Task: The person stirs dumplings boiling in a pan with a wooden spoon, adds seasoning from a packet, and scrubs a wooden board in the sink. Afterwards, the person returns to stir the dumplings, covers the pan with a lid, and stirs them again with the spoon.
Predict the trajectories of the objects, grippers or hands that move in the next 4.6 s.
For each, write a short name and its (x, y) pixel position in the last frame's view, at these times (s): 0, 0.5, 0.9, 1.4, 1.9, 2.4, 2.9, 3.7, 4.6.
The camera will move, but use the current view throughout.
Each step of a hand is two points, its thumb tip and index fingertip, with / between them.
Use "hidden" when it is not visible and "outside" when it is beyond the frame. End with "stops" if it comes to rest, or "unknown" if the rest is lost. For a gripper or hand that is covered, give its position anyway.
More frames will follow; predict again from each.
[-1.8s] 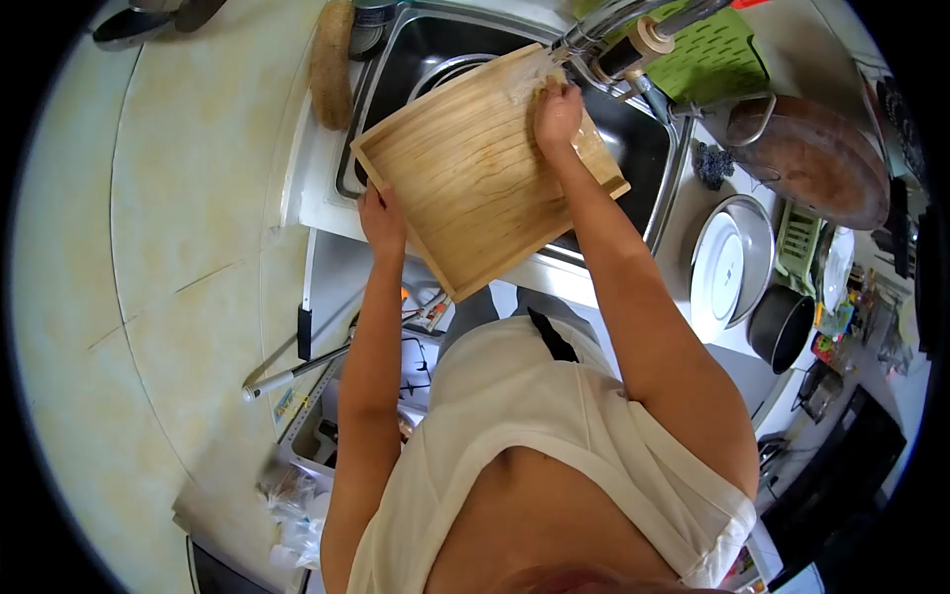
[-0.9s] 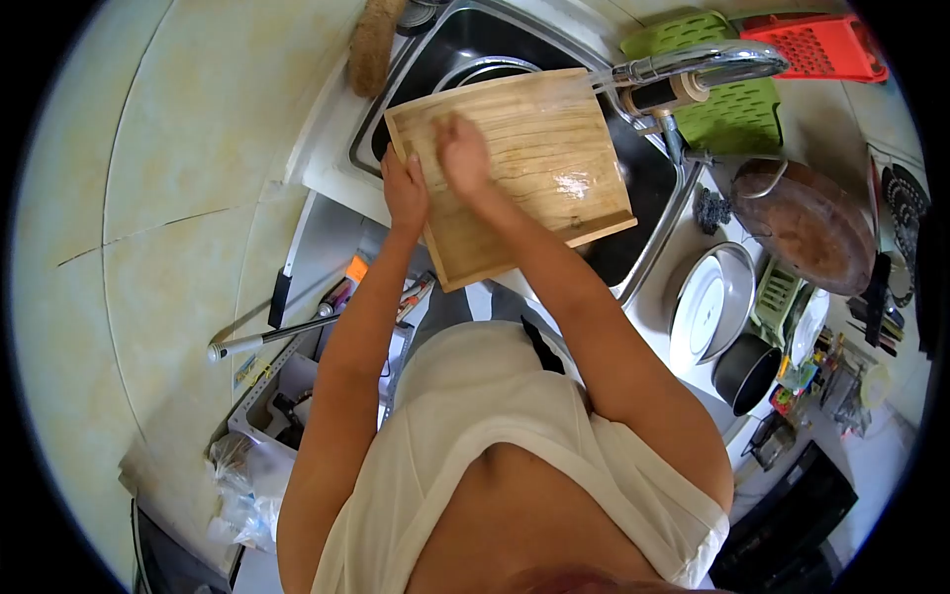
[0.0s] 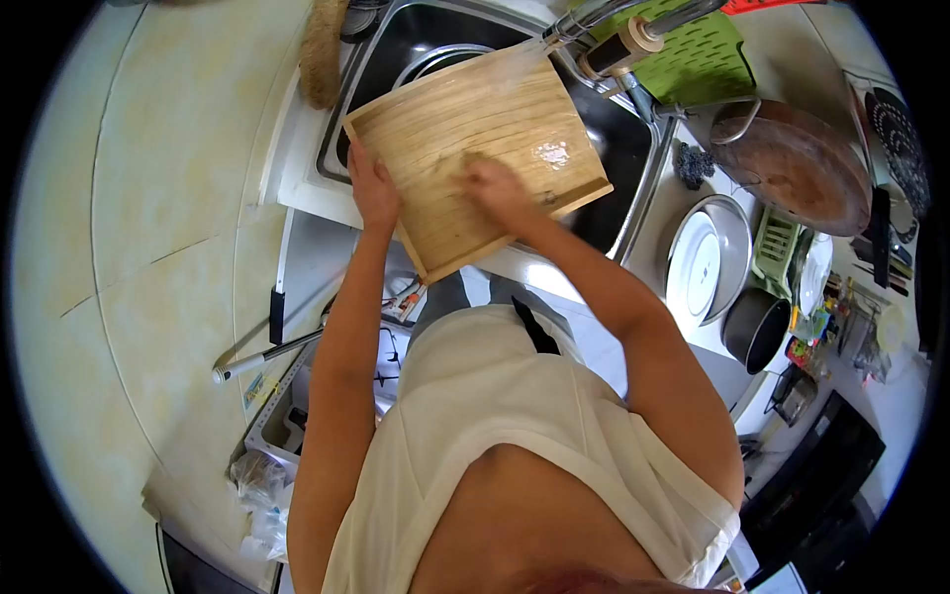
small beige dishcloth: (471, 163) (413, 129) (556, 91) (416, 100) (438, 111) (559, 114) (529, 169) (536, 121) (486, 156)
left hand: (380, 160)/(355, 135) (382, 161)/(357, 134) (382, 159)/(351, 138) (379, 165)/(357, 136) (381, 161)/(360, 136) (381, 163)/(378, 138) (384, 165)/(375, 134) (372, 132)/(353, 144) (388, 167)/(378, 160)
right hand: (469, 189)/(468, 181) (414, 137)/(415, 130) (556, 93)/(554, 98) (417, 109)/(412, 100) (433, 123)/(432, 111) (552, 124)/(555, 119) (520, 196)/(518, 184) (531, 141)/(529, 129) (493, 173)/(490, 158)

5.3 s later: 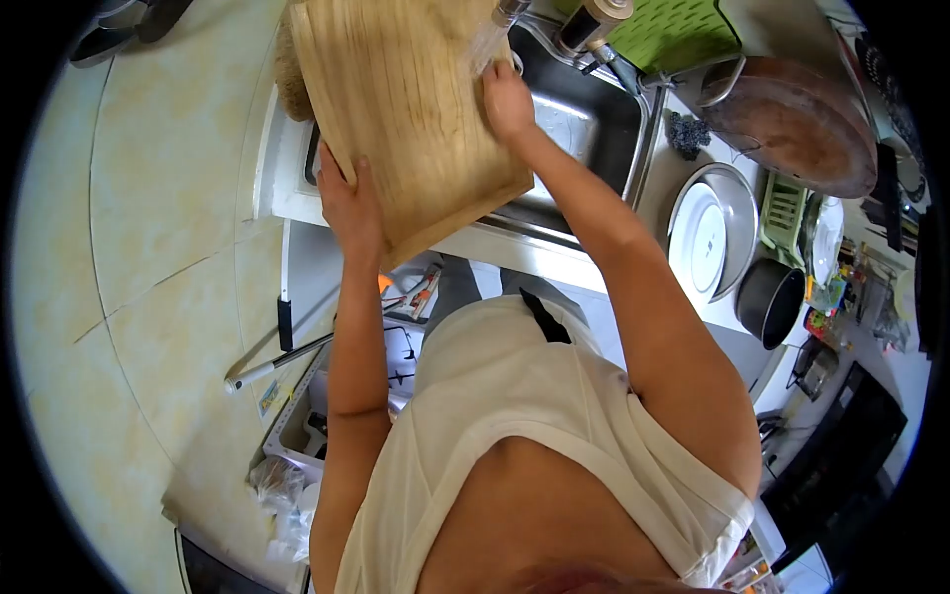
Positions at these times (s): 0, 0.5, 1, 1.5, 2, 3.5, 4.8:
wooden cutting board: (413, 116) (426, 102) (442, 105) (442, 108) (444, 107) (459, 106) (475, 151)
small beige dishcloth: (490, 67) (523, 131) (503, 95) (493, 66) (409, 37) (505, 157) (483, 58)
left hand: (362, 162)/(327, 141) (387, 144)/(341, 117) (402, 140)/(358, 124) (394, 145)/(363, 125) (399, 147)/(365, 130) (416, 142)/(386, 123) (396, 145)/(377, 121)
right hand: (489, 85)/(491, 75) (522, 141)/(521, 125) (499, 108)/(495, 92) (490, 82)/(486, 66) (404, 52)/(404, 37) (505, 172)/(506, 171) (481, 75)/(476, 69)

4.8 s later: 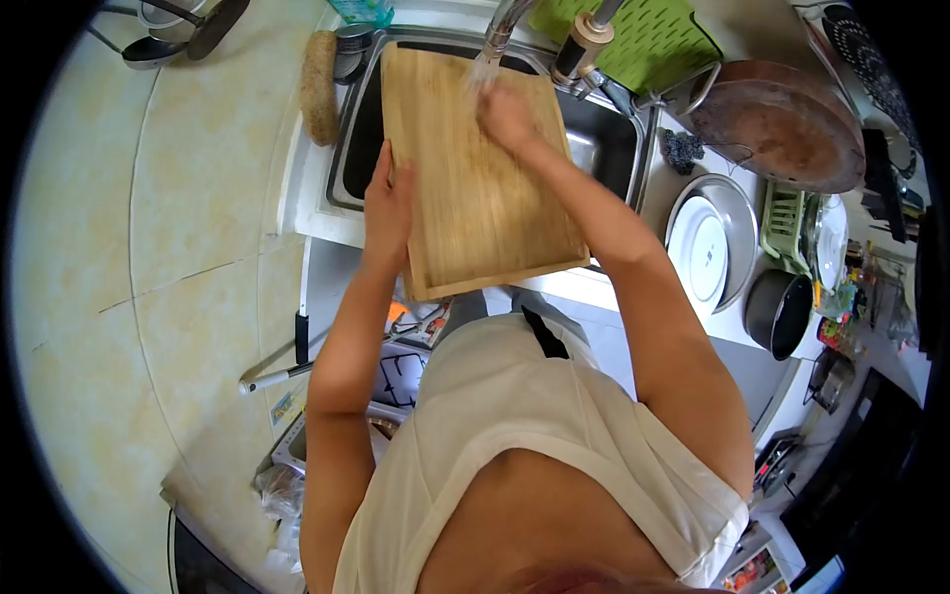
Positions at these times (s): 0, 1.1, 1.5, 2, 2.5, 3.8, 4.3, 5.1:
wooden cutting board: (478, 171) (484, 169) (455, 166) (461, 165) (461, 165) (461, 165) (445, 169) (472, 136)
small beige dishcloth: (485, 89) (491, 93) (521, 158) (545, 149) (606, 108) outside hidden hidden
left hand: (406, 163)/(390, 143) (419, 144)/(410, 125) (376, 131)/(371, 113) (489, 33)/(497, 37) (485, 90)/(490, 97) (376, 152)/(380, 150) (405, 230)/(397, 240) (359, 167)/(364, 163)
right hand: (484, 105)/(480, 100) (486, 103)/(482, 98) (528, 166)/(524, 157) (555, 157)/(548, 149) (624, 122)/(622, 111) unknown

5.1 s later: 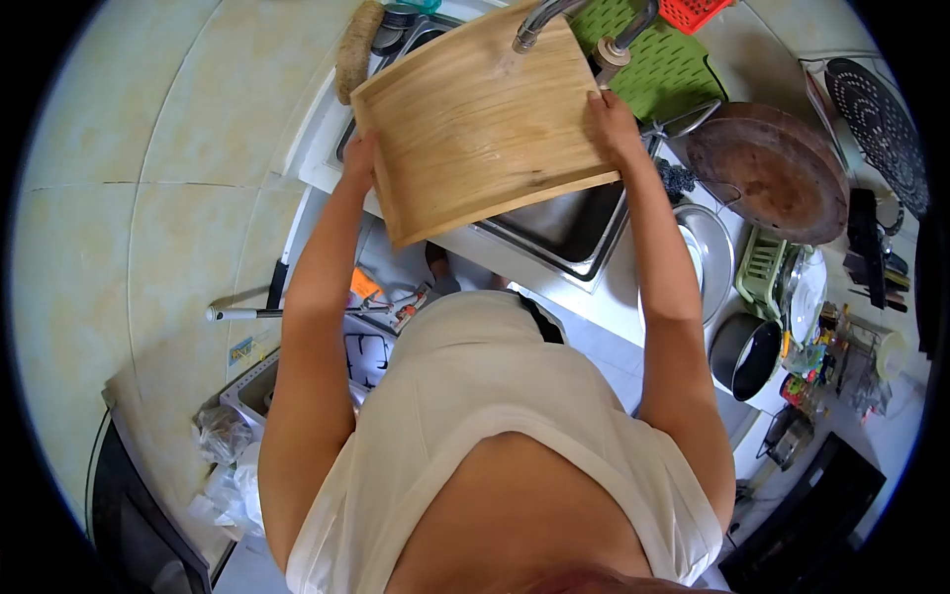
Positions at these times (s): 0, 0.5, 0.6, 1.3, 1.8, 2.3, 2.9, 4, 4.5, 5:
wooden cutting board: (484, 125) (494, 115) (485, 107) (406, 68) (318, 156) (261, 144) (293, 121) (310, 137) (269, 192) (239, 207)
small metal cup: (393, 28) (393, 28) (393, 28) (393, 28) (393, 28) (393, 28) (393, 28) (393, 28) (393, 28) (407, 59)
chrome faucet handle: hidden hidden hidden (611, 114) (590, 112) (590, 110) (592, 106) hidden (624, 130) (624, 130)
left hand: (374, 130)/(380, 129) (393, 101)/(391, 89) (381, 90)/(379, 79) (349, 32)/outside (233, 78)/(237, 8) (198, 90)/(201, 54) (206, 111)/(197, 77) (194, 91)/(195, 96) (149, 187)/(147, 172) (158, 200)/(146, 192)
right hand: (589, 93)/(591, 96) (607, 124)/(600, 124) (600, 122)/(593, 118) (599, 113)/(619, 115) (563, 106)/(591, 106) (566, 107)/(590, 104) (571, 104)/(582, 105) (572, 285)/(577, 270) (614, 332)/(615, 318) (584, 303)/(581, 291)

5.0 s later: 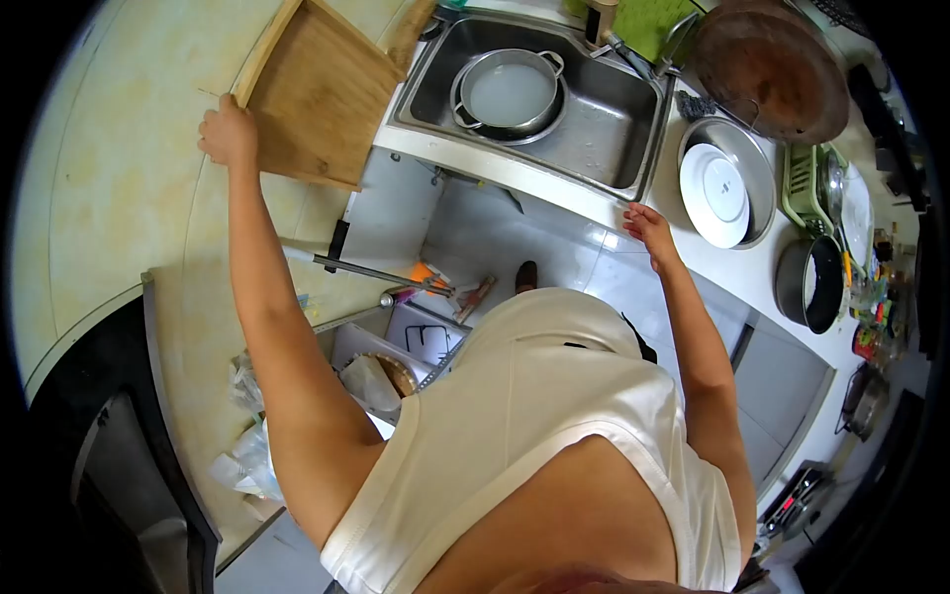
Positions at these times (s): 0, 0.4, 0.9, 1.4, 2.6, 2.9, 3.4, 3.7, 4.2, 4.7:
long tan loofah: (411, 30) (461, 76) (494, 87) (494, 87) (494, 87) hidden hidden hidden hidden hidden
small metal cup: (445, 33) (460, 49) (438, 110) hidden hidden hidden hidden hidden hidden hidden
glass pan lid with black knob: hidden hidden hidden hidden (808, 511) (808, 511) (808, 511) (808, 511) (807, 513) (838, 497)
wooden spoon: hidden hidden hidden hidden (725, 561) (725, 561) (725, 561) (727, 553) (728, 558) (751, 563)
left hand: (242, 109)/(232, 104) (236, 105)/(230, 88) (241, 104)/(236, 82) (264, 93)/(247, 71) (779, 331)/(787, 329) (815, 382)/(822, 381) (816, 511)/(824, 510) (808, 526)/(820, 524) (808, 521)/(817, 517) (845, 502)/(855, 492)
right hand: (633, 213)/(628, 206) (631, 211)/(626, 205) (634, 217)/(629, 211) (643, 222)/(638, 216) (742, 493)/(737, 491) (725, 527)/(724, 529) (712, 571)/(718, 576) (709, 572)/(716, 573) (711, 573)/(711, 572) (736, 573)/(737, 572)

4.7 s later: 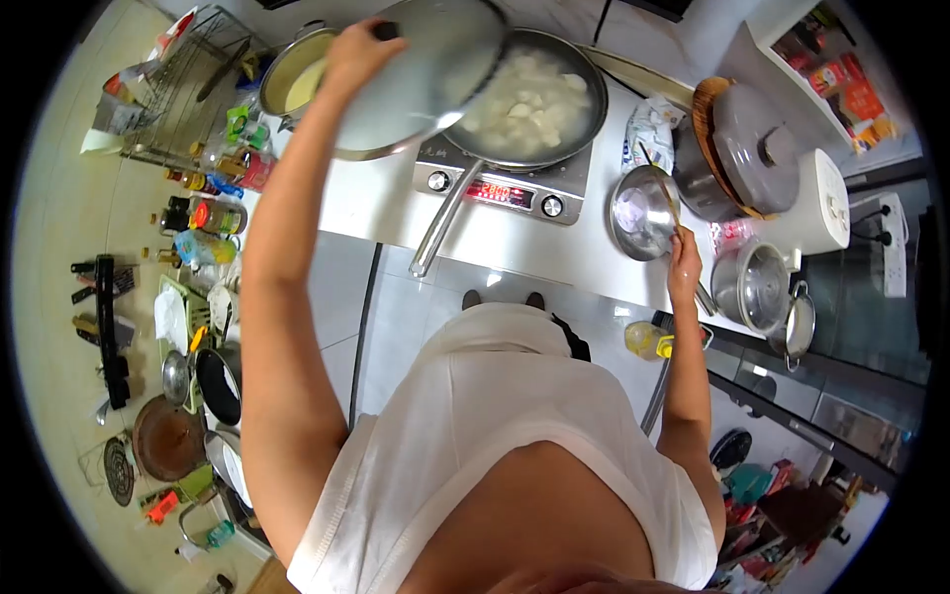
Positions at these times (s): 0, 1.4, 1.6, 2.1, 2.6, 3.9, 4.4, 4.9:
glass pan lid with black knob: (413, 71) (309, 72) (306, 73) (306, 73) (305, 73) (299, 77) stops
wooden spoon: (662, 190) (621, 180) (620, 178) (622, 178) (625, 182) (610, 161) (620, 134) (571, 137)
left hand: (404, 45)/(383, 23) (304, 55)/(285, 43) (305, 55)/(283, 44) (303, 61)/(284, 49) (299, 59)/(280, 50) (438, 189)/(436, 166) (457, 226)/(446, 196) (451, 237)/(446, 187)
right hand: (678, 239)/(678, 229) (630, 239)/(633, 230) (629, 235)/(633, 225) (635, 236)/(637, 224) (637, 240)/(639, 229) (640, 221)/(648, 203) (655, 153)/(655, 145) (599, 143)/(606, 147)

